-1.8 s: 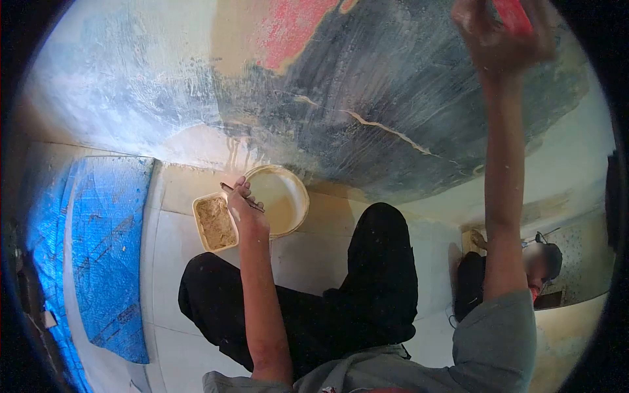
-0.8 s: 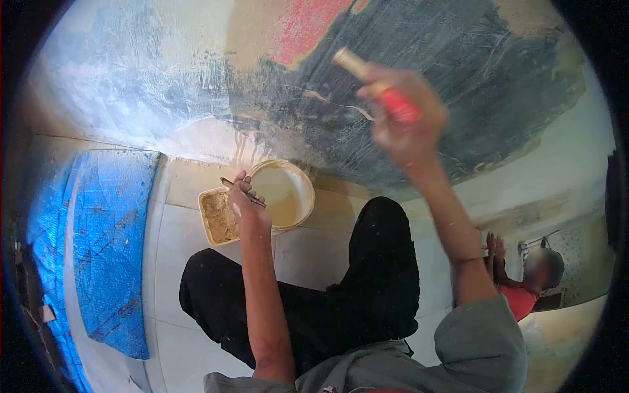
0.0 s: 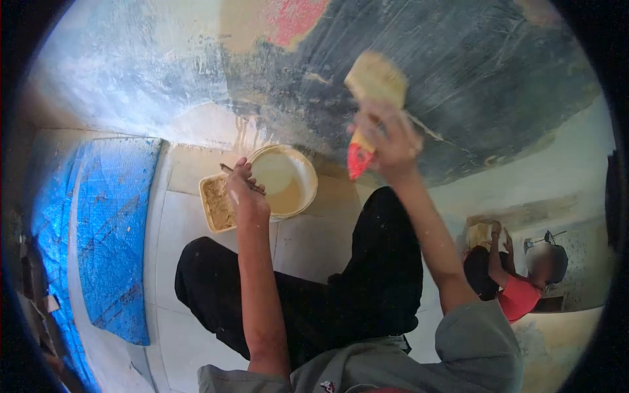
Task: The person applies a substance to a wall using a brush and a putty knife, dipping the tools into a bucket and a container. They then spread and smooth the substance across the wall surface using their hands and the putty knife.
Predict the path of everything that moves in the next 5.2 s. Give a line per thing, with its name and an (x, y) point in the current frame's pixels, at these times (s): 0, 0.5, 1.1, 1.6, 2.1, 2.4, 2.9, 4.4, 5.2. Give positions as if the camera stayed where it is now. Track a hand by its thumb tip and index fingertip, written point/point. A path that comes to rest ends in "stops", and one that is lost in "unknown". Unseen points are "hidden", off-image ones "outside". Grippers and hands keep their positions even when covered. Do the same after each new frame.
wide paintbrush with red-tipped handle: (370, 118) (279, 145) (291, 190) (287, 199) stops
flat dark brown putty knife: (243, 180) (243, 182) (257, 171) (284, 151) (288, 151) (285, 152) (295, 139) (337, 101) (358, 0)
left hand: (247, 172)/(243, 158) (248, 173)/(245, 160) (250, 163)/(263, 152) (282, 152)/(282, 147) (285, 152)/(283, 151) (286, 150)/(286, 151) (282, 144)/(279, 133) (274, 140)/(270, 131) (243, 156)/(252, 144)
right hand: (354, 126)/(357, 114) (277, 152)/(288, 150) (300, 193)/(292, 184) (290, 164)/(291, 155) (299, 155)/(297, 144) (299, 157)/(290, 150) (296, 145)/(300, 136) (334, 101)/(338, 93) (387, 32)/outside

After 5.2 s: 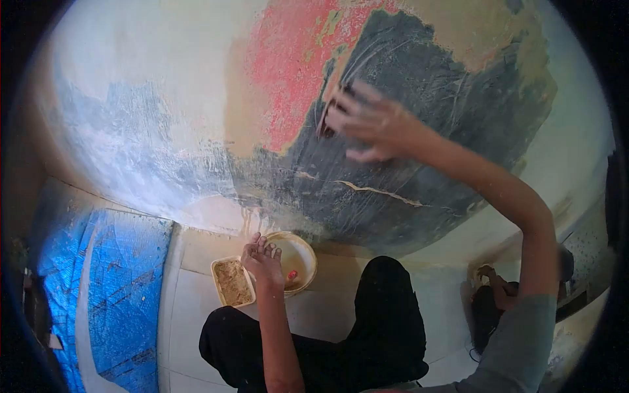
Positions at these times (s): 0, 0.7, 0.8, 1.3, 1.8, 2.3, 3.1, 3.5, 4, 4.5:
flat dark brown putty knife: (327, 113) (327, 101) (321, 115) (316, 124) (345, 67) (347, 60) (382, 34) (325, 99) (312, 121) (317, 77)
left hand: (252, 243)/(258, 232) (246, 248)/(251, 238) (246, 248)/(252, 238) (247, 250)/(249, 240) (250, 251)/(251, 241) (241, 252)/(245, 242) (245, 251)/(252, 242) (249, 250)/(256, 243) stops
right hand: (353, 135)/(336, 106) (346, 129)/(334, 91) (341, 148)/(325, 117) (335, 137)/(327, 106) (338, 114)/(340, 81) (332, 117)/(333, 85) (347, 112)/(341, 79) (339, 117)/(334, 82) (320, 147)/(313, 123) (311, 131)/(301, 106)

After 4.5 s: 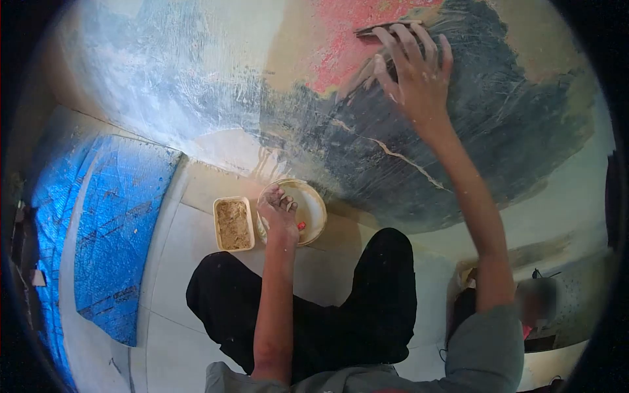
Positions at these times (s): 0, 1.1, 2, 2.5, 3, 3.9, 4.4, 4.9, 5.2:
flat dark brown putty knife: (388, 28) (318, 169) (322, 178) (320, 183) (327, 159) (405, 57) (398, 40) (403, 39) (437, 11)
left hand: (269, 191)/(276, 186) (316, 181)/(311, 172) (318, 182)/(319, 184) (318, 187)/(314, 186) (291, 168)/(294, 164) (255, 186)/(260, 175) (260, 187)/(265, 177) (255, 190)/(261, 179) (257, 193)/(260, 180)
right hand: (367, 79)/(365, 50) (324, 175)/(314, 165) (324, 181)/(319, 169) (321, 191)/(316, 181) (350, 160)/(330, 151) (419, 97)/(413, 57) (414, 90)/(405, 48) (415, 84)/(406, 49) (420, 87)/(410, 55)

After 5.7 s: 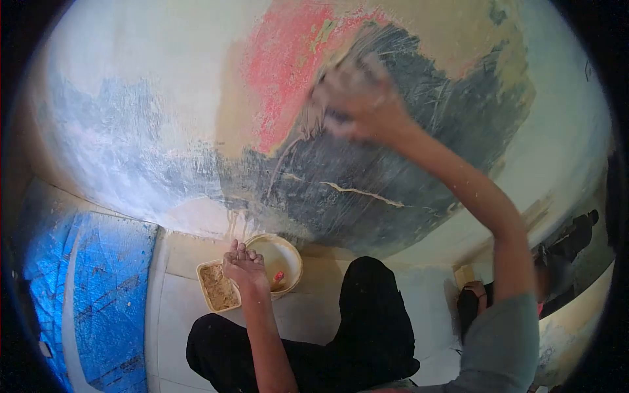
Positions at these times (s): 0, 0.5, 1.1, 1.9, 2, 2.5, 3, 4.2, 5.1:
flat dark brown putty knife: (327, 77) (321, 101) (322, 78) (360, 38) (316, 124) (317, 82) (321, 64) (275, 218) (257, 261)
left hand: (235, 251)/(234, 240) (230, 253)/(231, 240) (228, 253)/(230, 241) (240, 251)/(240, 239) (240, 251)/(240, 238) (237, 252)/(239, 239) (234, 252)/(236, 240) (269, 233)/(267, 225) (224, 250)/(221, 241)
right hand: (340, 133)/(322, 108) (333, 140)/(317, 118) (327, 140)/(314, 113) (338, 117)/(330, 85) (342, 119)/(333, 88) (333, 108)/(325, 76) (324, 106)/(317, 74) (282, 224)/(273, 210) (266, 262)/(263, 258)

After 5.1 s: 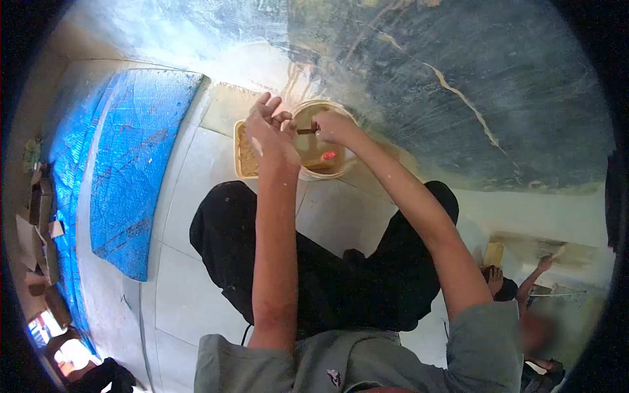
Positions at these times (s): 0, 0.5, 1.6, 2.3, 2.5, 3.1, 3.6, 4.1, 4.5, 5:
flat dark brown putty knife: (309, 131) (310, 139) hidden (324, 113) (317, 114) (327, 112) (333, 105) (393, 54) hidden hidden
left hand: (268, 105)/(269, 94) (263, 113)/(257, 101) unknown
right hand: (319, 135)/(317, 129) (314, 149)/(311, 146) unknown

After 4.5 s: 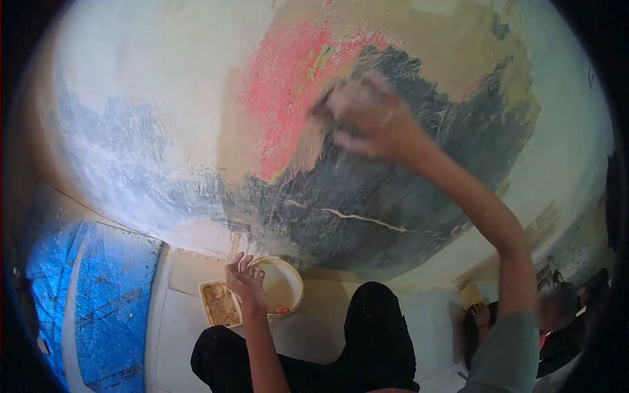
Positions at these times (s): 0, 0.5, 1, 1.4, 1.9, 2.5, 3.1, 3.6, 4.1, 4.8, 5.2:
flat dark brown putty knife: (329, 100) (328, 77) (339, 49) (317, 101) (328, 87) (339, 55) (324, 73) (324, 62) (330, 56) (335, 76) (330, 74)
left hand: (230, 262)/(241, 253) (229, 268)/(241, 258) (222, 274)/(232, 263) (220, 276)/(230, 265) (221, 275)/(230, 265) (231, 275)/(234, 264) (230, 277)/(232, 265) (226, 279)/(228, 267) stops
right hand: (342, 141)/(336, 110) (339, 143)/(332, 100) (335, 121)/(332, 76) (336, 129)/(328, 93) (354, 97)/(336, 84) (362, 76)/(347, 63) (343, 87)/(334, 79) (346, 84)/(333, 75) (349, 87)/(336, 78) (363, 86)/(351, 79) (369, 75)/(364, 71)

